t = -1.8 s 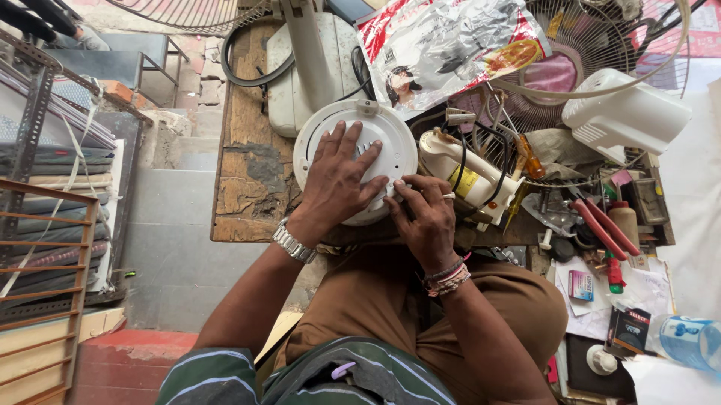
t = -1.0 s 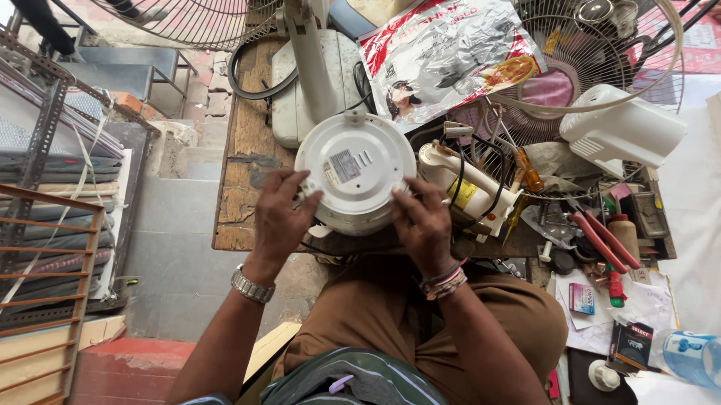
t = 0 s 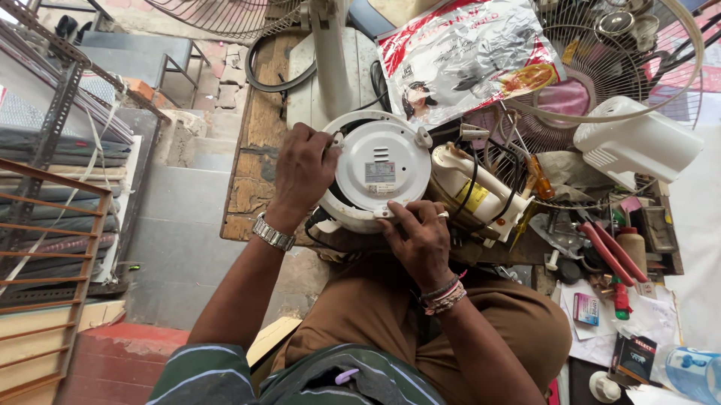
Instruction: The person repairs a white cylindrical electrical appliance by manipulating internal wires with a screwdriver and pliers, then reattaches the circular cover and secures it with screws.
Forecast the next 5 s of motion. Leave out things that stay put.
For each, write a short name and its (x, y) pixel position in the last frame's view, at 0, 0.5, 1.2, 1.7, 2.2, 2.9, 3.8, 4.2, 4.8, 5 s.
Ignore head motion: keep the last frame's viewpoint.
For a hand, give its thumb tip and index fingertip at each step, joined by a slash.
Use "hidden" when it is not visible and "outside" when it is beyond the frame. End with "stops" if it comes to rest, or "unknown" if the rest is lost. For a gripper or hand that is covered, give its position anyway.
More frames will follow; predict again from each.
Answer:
left hand: (338, 150)/(330, 139) (343, 165)/(336, 144) (331, 182)/(325, 162) (328, 181)/(323, 165) (329, 182)/(325, 162) (323, 183)/(323, 161) (336, 190)/(321, 170) (359, 172)/(331, 141) (381, 180)/(361, 149) (398, 184)/(371, 135)
right hand: (383, 224)/(390, 204) (410, 211)/(407, 199) (412, 203)/(407, 188) (415, 200)/(409, 187) (396, 206)/(409, 184) (394, 208)/(408, 184) (393, 209)/(409, 187) (392, 209)/(409, 185) (396, 210)/(409, 184) (398, 205)/(415, 179)

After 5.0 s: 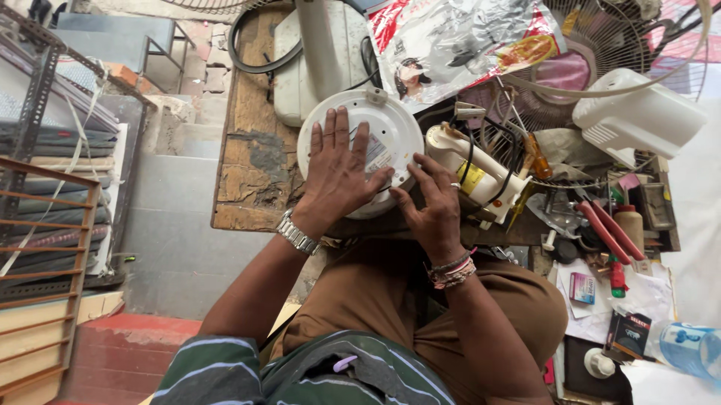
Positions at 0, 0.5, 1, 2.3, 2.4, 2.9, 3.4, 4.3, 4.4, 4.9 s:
left hand: (393, 168)/(363, 117) (390, 166)/(365, 120) (390, 165)/(365, 122) (396, 158)/(379, 109) (396, 158)/(379, 107) (300, 143)/(296, 127) (306, 162)/(306, 135) (310, 163)/(310, 134) (310, 163)/(310, 134) (389, 162)/(386, 130)
right hand: (393, 190)/(410, 163) (408, 186)/(418, 164) (391, 187)/(410, 168) (415, 193)/(438, 166) (388, 199)/(410, 165) (387, 192)/(405, 164) (390, 192)/(407, 169) (384, 193)/(404, 174) stops

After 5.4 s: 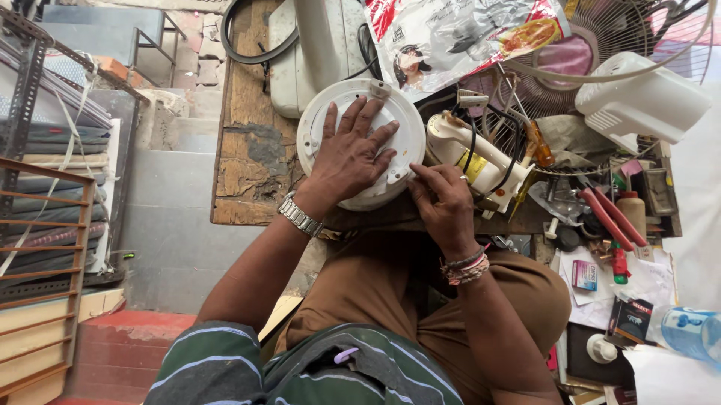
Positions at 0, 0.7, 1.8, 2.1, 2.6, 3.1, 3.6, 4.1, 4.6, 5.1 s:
left hand: (393, 154)/(395, 126) (392, 152)/(396, 126) (374, 141)/(370, 113) (317, 146)/(298, 126) (316, 155)/(305, 127) (322, 118)/(321, 96) (377, 95)/(387, 82) (319, 168)/(317, 146) (317, 161)/(316, 140) (317, 162)/(317, 143)
right hand: (410, 183)/(413, 165) (391, 185)/(411, 165) (389, 187)/(411, 163) (389, 185)/(409, 167) (390, 185)/(413, 156) (379, 195)/(385, 181) (392, 188)/(403, 162) (391, 188)/(398, 170) stops

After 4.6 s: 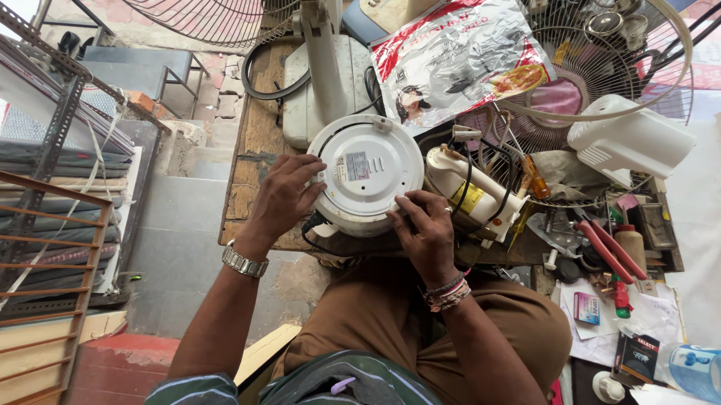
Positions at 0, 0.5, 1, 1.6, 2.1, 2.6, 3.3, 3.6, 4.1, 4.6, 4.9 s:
left hand: (323, 185)/(322, 166) (323, 186)/(323, 169) (319, 187)/(321, 167) (317, 188)/(319, 168) (315, 182)/(313, 148) (326, 191)/(325, 162) (395, 163)/(392, 136) (395, 149)/(384, 123) (400, 152)/(383, 116) stops
right hand: (391, 214)/(398, 197) (391, 212)/(398, 196) (411, 212)/(404, 197) (395, 210)/(402, 196) (394, 209)/(403, 197) (405, 213)/(401, 197) (408, 214)/(403, 191) (399, 215)/(405, 195) (401, 212)/(404, 193) (588, 211)/(599, 203) (528, 222)/(538, 227)

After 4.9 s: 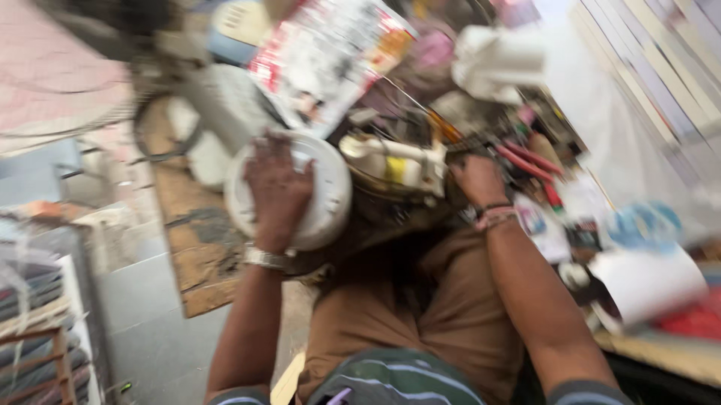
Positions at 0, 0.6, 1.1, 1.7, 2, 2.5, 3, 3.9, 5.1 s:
yellow-handled screwdriver: (455, 171) (474, 170) (341, 190) (327, 203) (322, 207) (319, 207) (324, 204) (326, 213) hidden
left hand: (310, 162)/(281, 134) (320, 170)/(296, 143) stops
right hand: (452, 169)/(463, 169) (469, 178)/(480, 160) (334, 198)/(333, 160) (319, 210)/(309, 179) (316, 213)/(300, 181) (319, 211)/(291, 191) (322, 210)/(305, 184) (319, 214)/(299, 188) (318, 219)/(286, 200)

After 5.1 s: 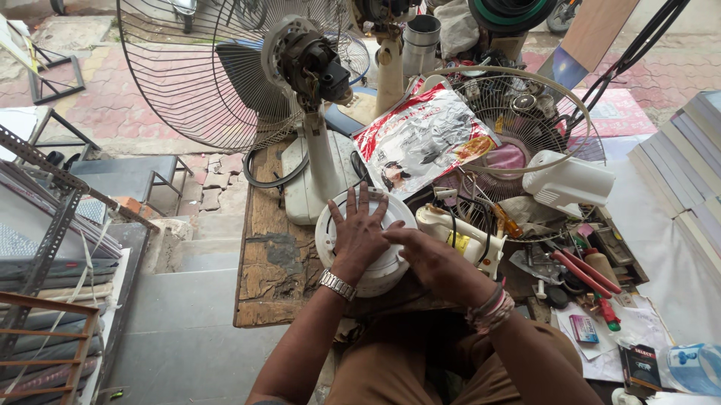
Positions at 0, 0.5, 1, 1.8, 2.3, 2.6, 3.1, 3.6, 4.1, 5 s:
yellow-handled screwdriver: hidden hidden (389, 178) (380, 175) (391, 172) (387, 189) (391, 192) (389, 195) (404, 179) (396, 196)
left hand: (401, 225)/(384, 197) (401, 223)/(383, 194) (400, 224)/(383, 196) (401, 225)/(383, 196) (380, 222)/(369, 201) (342, 241)/(323, 224) (342, 239)/(331, 223) (339, 247)/(326, 233) (383, 249)/(362, 213) (343, 245)/(321, 223)
right hand: (404, 254)/(387, 230) (413, 252)/(399, 233) (382, 179)/(382, 162) (379, 166)/(372, 148) (392, 167)/(393, 152) (372, 192)/(378, 179) (381, 189)/(386, 188) (373, 194)/(377, 187) (401, 186)/(397, 174) (386, 201)/(392, 189)

